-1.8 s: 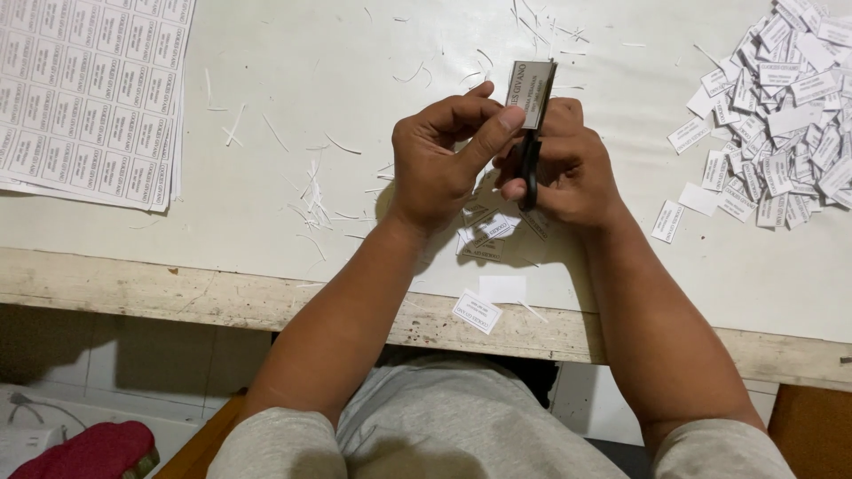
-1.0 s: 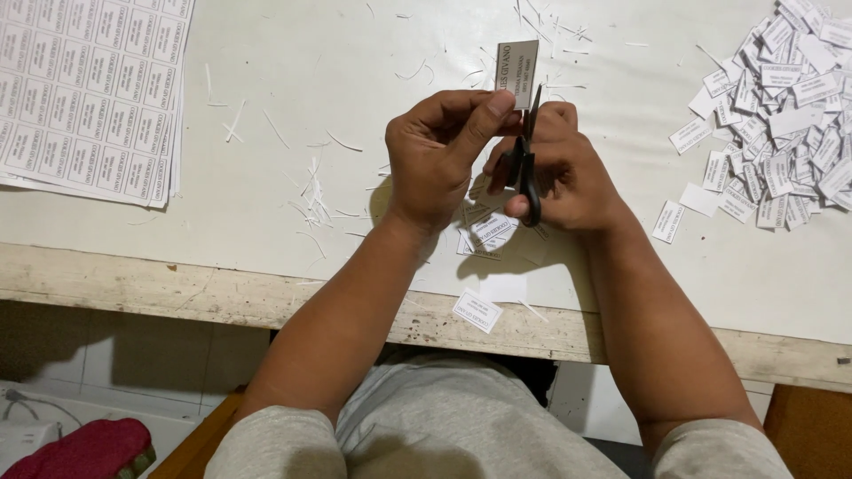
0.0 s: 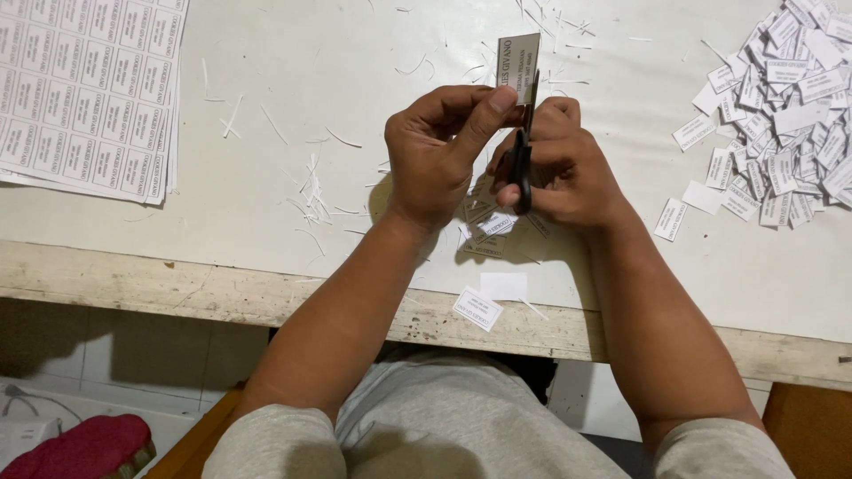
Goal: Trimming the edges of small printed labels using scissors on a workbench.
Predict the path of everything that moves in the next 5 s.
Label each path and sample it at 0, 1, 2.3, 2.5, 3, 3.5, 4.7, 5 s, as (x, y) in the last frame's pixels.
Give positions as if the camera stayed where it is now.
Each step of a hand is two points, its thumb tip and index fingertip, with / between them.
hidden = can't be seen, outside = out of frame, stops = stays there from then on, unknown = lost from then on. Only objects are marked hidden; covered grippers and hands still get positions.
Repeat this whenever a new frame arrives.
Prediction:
black-handled scissors: (524, 137) (529, 140) (538, 123) (546, 120) (543, 121) (587, 86) (536, 124) (527, 130)
small printed label: (518, 68) (524, 77) (516, 80) (504, 79) (485, 89) (529, 111) (494, 79) (492, 69)
left hand: (507, 103)/(505, 103) (510, 106)/(508, 109) (506, 103)/(500, 104) (496, 95)/(487, 91) (474, 89)/(482, 56) (528, 123)/(523, 91) (487, 92)/(478, 80) (486, 89)/(460, 63)
right hand: (494, 195)/(495, 186) (500, 197)/(497, 181) (501, 174)/(499, 169) (506, 164)/(506, 166) (501, 168)/(504, 166) (539, 109)/(545, 103) (496, 174)/(502, 161) (494, 186)/(501, 178)

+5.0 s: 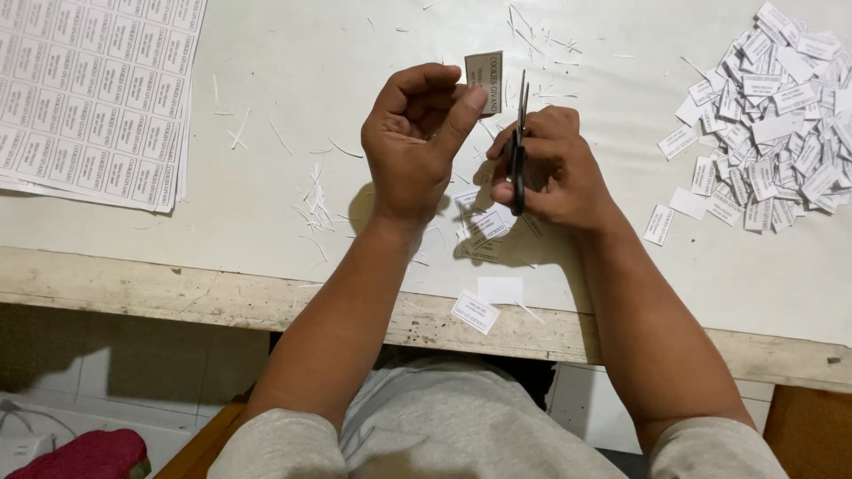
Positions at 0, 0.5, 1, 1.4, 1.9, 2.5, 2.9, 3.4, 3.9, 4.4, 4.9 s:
black-handled scissors: (519, 140) (511, 157) (513, 155) (511, 150) (514, 150) (519, 150) (519, 148) (519, 142) (511, 150) (521, 151) (523, 146)
small printed label: (485, 82) (493, 89) (495, 90) (492, 88) (493, 96) (505, 107) (507, 109) (492, 106) (492, 116) (508, 121) (510, 121)
left hand: (480, 101)/(456, 78) (491, 108)/(462, 88) (493, 109)/(465, 92) (490, 108)/(463, 92) (495, 114)/(470, 94) (502, 122)/(480, 100) (506, 127)/(485, 104) (486, 109)/(477, 99) (488, 114)/(478, 114) (507, 121)/(498, 135) (509, 122)/(500, 133)
right hand: (489, 192)/(495, 186) (487, 212)/(492, 196) (488, 208)/(492, 196) (486, 207)/(489, 191) (489, 207)/(493, 192) (492, 202)/(500, 192) (492, 199)/(499, 185) (493, 196)/(496, 187) (489, 206)/(488, 182) (498, 205)/(496, 187) (495, 197)/(500, 187)

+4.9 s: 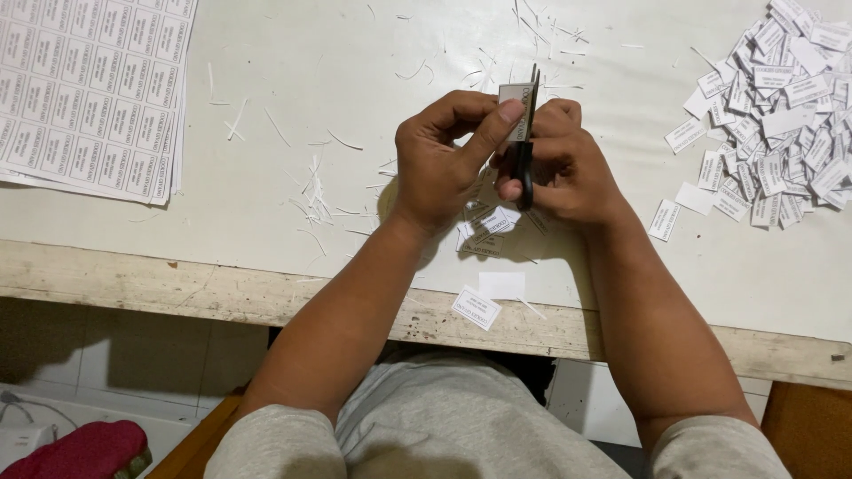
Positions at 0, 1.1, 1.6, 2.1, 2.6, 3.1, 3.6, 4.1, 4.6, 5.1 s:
black-handled scissors: (527, 138) (516, 145) (519, 150) (520, 150) (520, 145) (522, 150) (520, 151) (520, 149) (556, 118) (683, 68)
small printed label: (515, 112) (479, 95) (482, 104) (481, 109) (482, 108) (479, 106) (477, 106) (478, 107) (484, 96) hidden
left hand: (514, 114)/(505, 125) (497, 102)/(489, 79) (505, 115)/(492, 87) (507, 118)/(491, 75) (506, 118)/(491, 77) (506, 116)/(489, 75) (503, 117)/(487, 75) (506, 118)/(489, 73) (507, 109)/(489, 78) (498, 97)/(506, 50)
right hand: (498, 191)/(504, 180) (492, 204)/(497, 188) (497, 207)/(496, 186) (500, 209)/(498, 189) (499, 203)/(500, 188) (501, 205)/(505, 195) (503, 209)/(508, 195) (501, 205)/(510, 194) (526, 167)/(521, 176) (645, 87)/(597, 116)

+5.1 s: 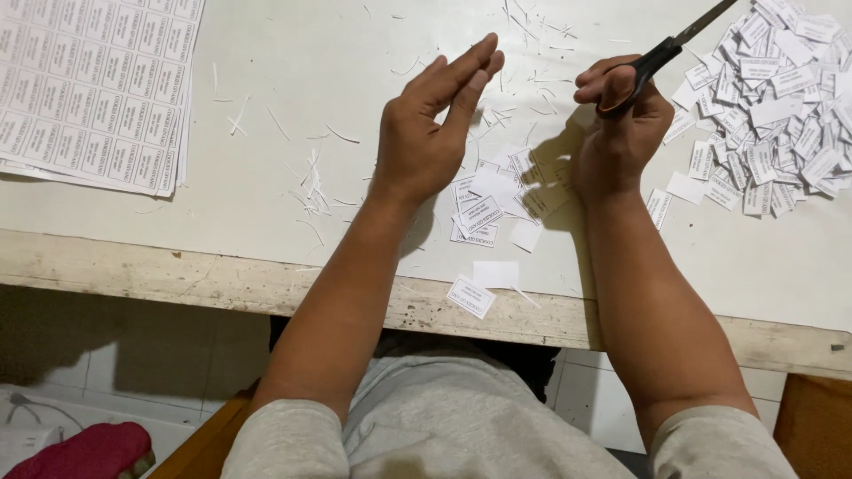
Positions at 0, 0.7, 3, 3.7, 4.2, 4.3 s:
black-handled scissors: (662, 53) (582, 97) (519, 177) (651, 171) (608, 139) (592, 141)
thin paper trimmings: hidden hidden hidden (404, 119) (413, 103) (371, 130)
left hand: (484, 85)/(491, 40) (467, 132)/(461, 111) unknown
right hand: (625, 72)/(583, 104) (534, 133)/(526, 86) (566, 180)/(464, 175) (592, 174)/(569, 119) (561, 146)/(573, 131) (543, 143)/(555, 133)

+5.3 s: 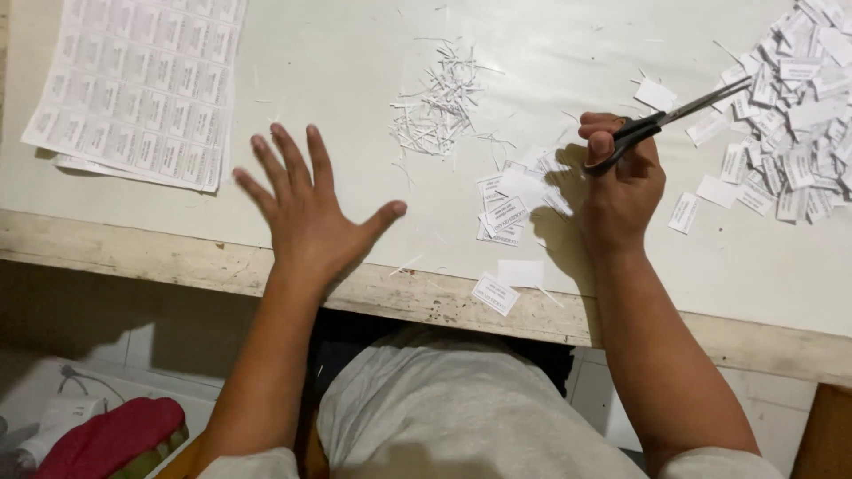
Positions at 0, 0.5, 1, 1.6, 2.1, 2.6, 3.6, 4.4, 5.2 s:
black-handled scissors: (652, 125) (651, 123) (659, 116) (659, 119) (658, 115) (659, 117) (555, 109) (567, 113) (569, 106)
small printed label: hidden hidden hidden hidden hidden (499, 197) (536, 32) (546, 53) (547, 61)
thin paper trimmings: (437, 106) (437, 106) (437, 106) (416, 154) (388, 127) stops
left hand: (405, 204)/(308, 125) (395, 71)/(338, 15) (616, 36)/outside (443, 185)/(462, 129) (452, 177)/(467, 117) (496, 217)/(483, 204) (531, 54)/(523, 59) (543, 70)/(529, 81) (545, 80)/(532, 84)
right hand: (600, 133)/(592, 131) (601, 131)/(589, 139) (606, 126)/(600, 133) (605, 129)/(592, 138) (605, 125)/(591, 135) (607, 128)/(589, 138) (528, 151)/(526, 141) (528, 164)/(534, 147) (527, 155)/(537, 151)

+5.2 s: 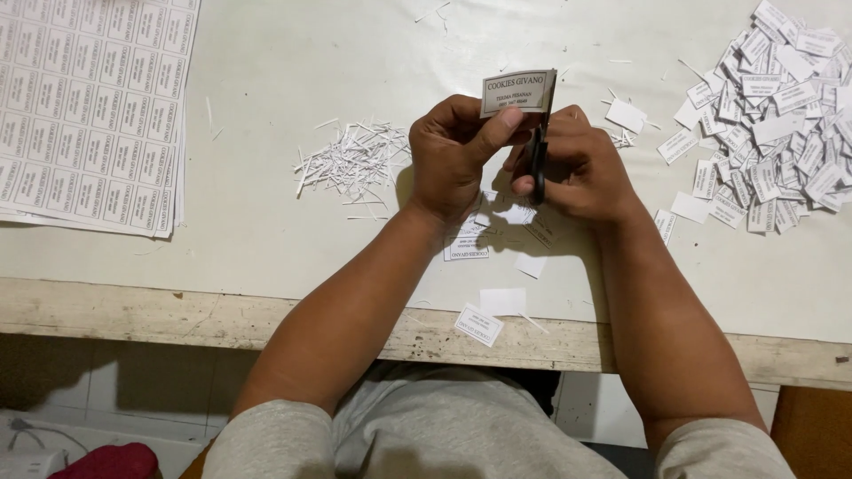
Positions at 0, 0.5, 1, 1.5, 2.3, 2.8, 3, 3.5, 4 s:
small printed label: (516, 93) (515, 94) (513, 91) (514, 95) (509, 94) (510, 97) (499, 84) (511, 93) (512, 97)

